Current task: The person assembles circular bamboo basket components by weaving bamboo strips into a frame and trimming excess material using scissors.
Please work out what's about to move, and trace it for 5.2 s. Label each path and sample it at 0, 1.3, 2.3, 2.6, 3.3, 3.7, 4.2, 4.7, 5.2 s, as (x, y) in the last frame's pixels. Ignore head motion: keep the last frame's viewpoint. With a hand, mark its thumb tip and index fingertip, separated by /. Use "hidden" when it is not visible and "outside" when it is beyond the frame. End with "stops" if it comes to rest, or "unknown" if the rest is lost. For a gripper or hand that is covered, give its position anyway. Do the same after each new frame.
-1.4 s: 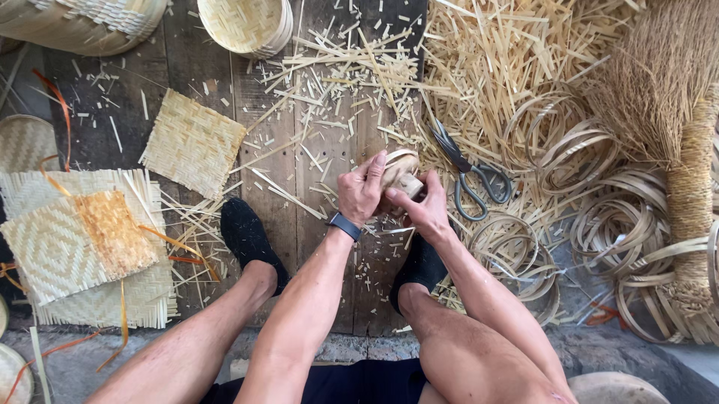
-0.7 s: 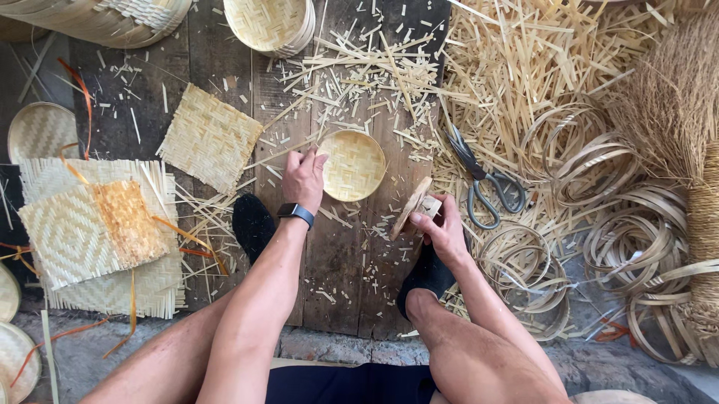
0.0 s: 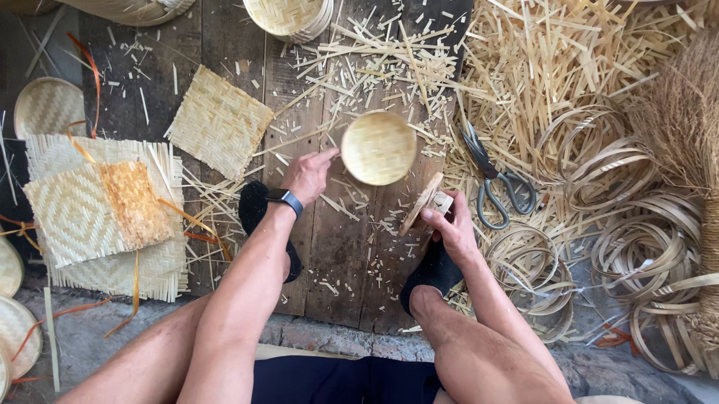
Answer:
small round woven bamboo tray: (379, 148) (366, 150) outside outside outside stops
round wooden mold with handle: (427, 204) (433, 204) (423, 203) (421, 199) (418, 192) (378, 173) (367, 174) stops
woven bamboo mat piece: (220, 122) (220, 122) (220, 122) (220, 122) (220, 122) (220, 122) (216, 115) (173, 92) (390, 174)
left hand: (325, 160)/(337, 150) (338, 154)/(332, 155) (295, 52)/(305, 39) (283, 18)/(292, 9) (322, 67)/(314, 47) (365, 159)/(359, 148) (250, 155)/(210, 123) (158, 119)/(155, 110) (374, 218)/(388, 202)
right hand: (426, 213)/(438, 196) (427, 218)/(437, 196) (429, 219)/(436, 195) (429, 219)/(435, 194) (440, 205)/(432, 188) (421, 178)/(407, 186) (417, 201)/(414, 202) (416, 202)/(412, 201) (420, 185)/(423, 179)

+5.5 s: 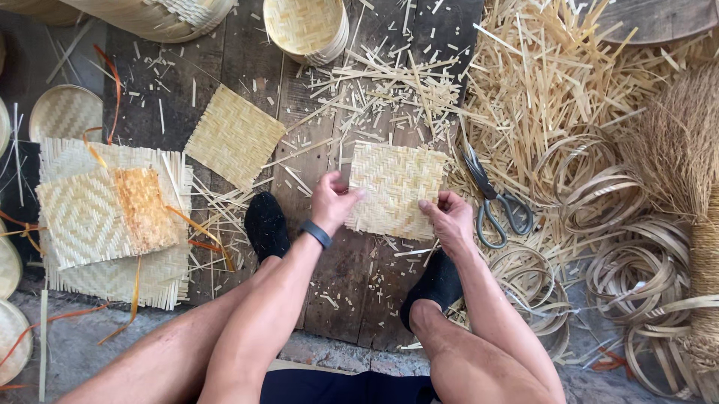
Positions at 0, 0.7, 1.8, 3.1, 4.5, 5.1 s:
woven bamboo mat piece: (395, 190) (413, 177) (394, 184) stops
bamboo strip hoop: hidden hidden hidden (647, 210) (588, 266) (583, 274)
left hand: (363, 191)/(351, 176) (382, 209)/(381, 210) (362, 191)/(352, 180) (324, 165)/(302, 149) (546, 275)/(536, 235) (550, 275)/(569, 258)
right hand: (421, 202)/(426, 197) (398, 222)/(401, 199) (453, 209)/(465, 191) (616, 224)/(612, 218) (615, 283)/(607, 281) (612, 265)/(642, 248)

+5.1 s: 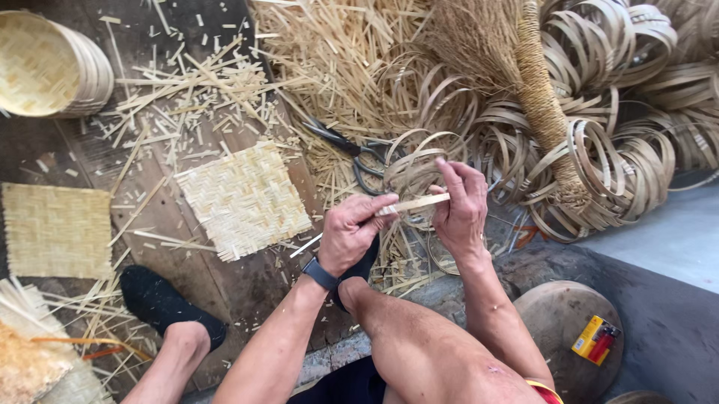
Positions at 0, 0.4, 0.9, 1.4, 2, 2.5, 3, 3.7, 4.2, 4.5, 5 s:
bamboo strip hoop: (413, 205) (348, 239) (316, 263) (269, 236) (279, 298) (235, 261) (231, 228) (241, 212) (246, 211) stops
left hand: (392, 220)/(394, 198) (333, 219)/(350, 202) (238, 189)/(269, 236) (197, 203)/(224, 206) (237, 247)/(234, 269) (162, 228)/(186, 251) (171, 217)/(178, 224) (207, 221)/(199, 218) (212, 217)/(204, 216) stops
right hand: (431, 184)/(443, 158) (348, 212)/(351, 194) (292, 229)/(268, 220) (313, 187)/(294, 206) (264, 243)/(299, 272) (257, 195)/(275, 229) (260, 204)/(263, 197) (269, 196)/(273, 184) (272, 197)/(274, 188) stops

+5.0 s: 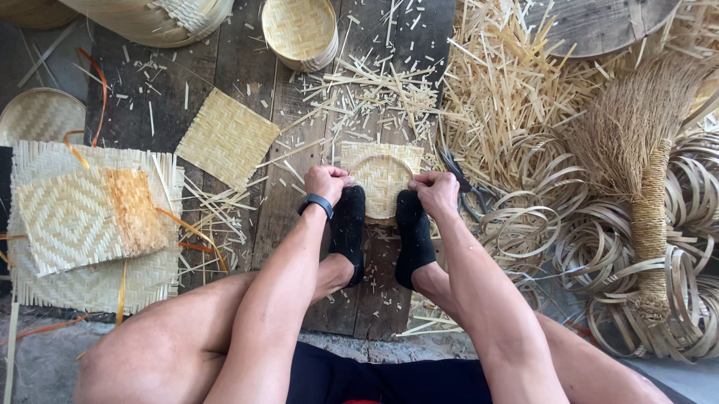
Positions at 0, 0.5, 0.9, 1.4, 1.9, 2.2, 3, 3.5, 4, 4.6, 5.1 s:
round wooden mold with handle: hidden hidden hidden hidden hidden hidden (387, 175) (380, 177) (393, 158) (399, 170) (398, 174)
woven bamboo mat piece: (381, 182) (381, 182) (381, 182) (381, 182) (381, 182) (381, 182) (388, 189) (382, 175) (394, 156) (398, 168) (396, 169)
bamboo strip hoop: (381, 189) (389, 181) (385, 177) (386, 181) (375, 178) (374, 182) (387, 184) (378, 179) (390, 160) (394, 170) (395, 173)
left hand: (351, 179)/(346, 176) (389, 153)/(395, 147) (390, 142)/(389, 145) (394, 145)/(386, 151) (364, 146)/(354, 142) (354, 157)/(350, 169) (388, 197)/(400, 185) (403, 197)/(387, 158) (405, 180)/(409, 147) (401, 190)/(396, 152) (415, 192)/(388, 155)
right hand: (412, 183)/(417, 178) (380, 205)/(376, 218) (404, 184)/(404, 202) (411, 160)/(415, 175) (368, 141)/(381, 149) (363, 144)/(379, 151) (470, 220)/(474, 200) (488, 232)/(494, 217) (462, 220)/(478, 199) (453, 213)/(477, 206) (457, 195)/(477, 187)

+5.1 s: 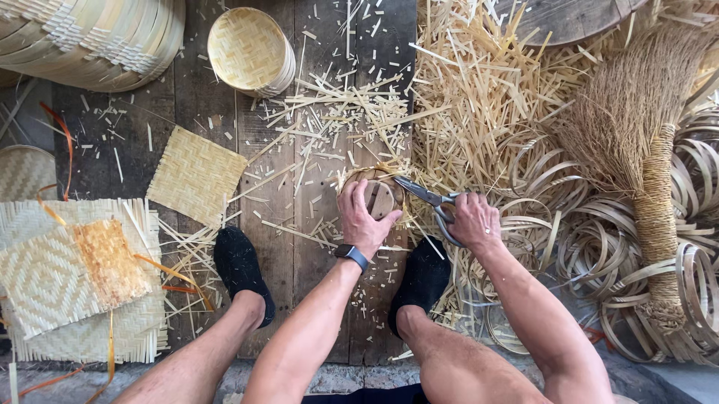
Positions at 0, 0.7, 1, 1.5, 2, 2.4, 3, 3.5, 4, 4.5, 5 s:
round wooden mold with handle: (375, 199) (377, 200) (379, 203) (381, 204) (378, 204) (379, 206) (379, 204) (377, 205) (380, 205) (389, 219) (388, 209)
woven bamboo mat piece: (374, 192) (377, 196) (379, 201) (380, 200) (378, 200) (378, 202) (379, 203) (375, 204) (381, 205) (391, 216) (389, 212)
bamboo strip hoop: (372, 198) (373, 201) (376, 203) (378, 203) (375, 203) (376, 205) (376, 204) (374, 205) (380, 206) (389, 216) (388, 211)
large dark metal scissors: (436, 202) (429, 195) (427, 192) (428, 192) (433, 193) (433, 195) (432, 198) (433, 198) (458, 182) (461, 174) (461, 174)
left hand: (395, 215)/(362, 180) (392, 219)/(376, 181) (396, 220)/(387, 187) (388, 225)/(396, 200) (390, 222)/(383, 189) (391, 223)/(381, 187) (395, 223)/(376, 187) (389, 226)/(386, 195) (388, 212)/(375, 178) (388, 189)/(384, 184) (357, 205)/(362, 205)
right hand: (444, 211)/(465, 199) (447, 202)/(461, 191) (436, 206)/(459, 192) (436, 207)/(456, 189) (447, 204)/(464, 193) (442, 208)/(463, 192) (451, 205)/(465, 192) (449, 213)/(468, 194) (457, 198)/(483, 195) (410, 207)/(412, 206) (413, 212)/(416, 215)

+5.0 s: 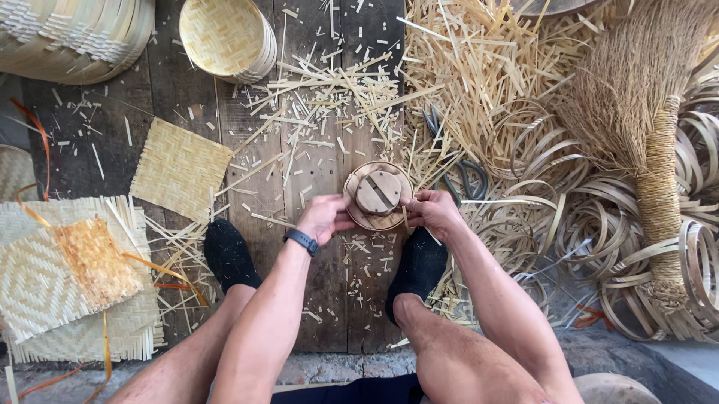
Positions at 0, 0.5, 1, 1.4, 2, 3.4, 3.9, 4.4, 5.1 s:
round wooden mold with handle: (377, 194) (375, 195) (374, 198) (375, 191) (372, 194) (396, 191) (402, 197) (396, 198) (404, 224)
woven bamboo mat piece: (377, 199) (374, 199) (373, 201) (371, 194) (370, 199) (384, 190) (394, 185) (390, 188) (340, 180)
bamboo strip hoop: (377, 196) (374, 197) (372, 199) (371, 193) (370, 198) (384, 190) (394, 182) (391, 185) (340, 180)
large dark metal scissors: (453, 157) (453, 157) (453, 157) (453, 157) (461, 181) (462, 173) stops
left hand: (345, 192)/(351, 191) (348, 210)/(352, 206) (360, 216)/(363, 214) (357, 215)/(359, 210) (381, 223)/(380, 220) (369, 216)/(367, 193) (385, 185)/(382, 173) (378, 188)/(377, 177) (312, 199)/(307, 191)
right hand: (403, 197)/(406, 200) (401, 207)/(404, 207) (400, 202)/(403, 212) (433, 193)/(429, 191) (458, 221)/(468, 213) (394, 204)/(415, 180) (383, 216)/(410, 189) (373, 214)/(404, 193) (408, 234)/(421, 213)

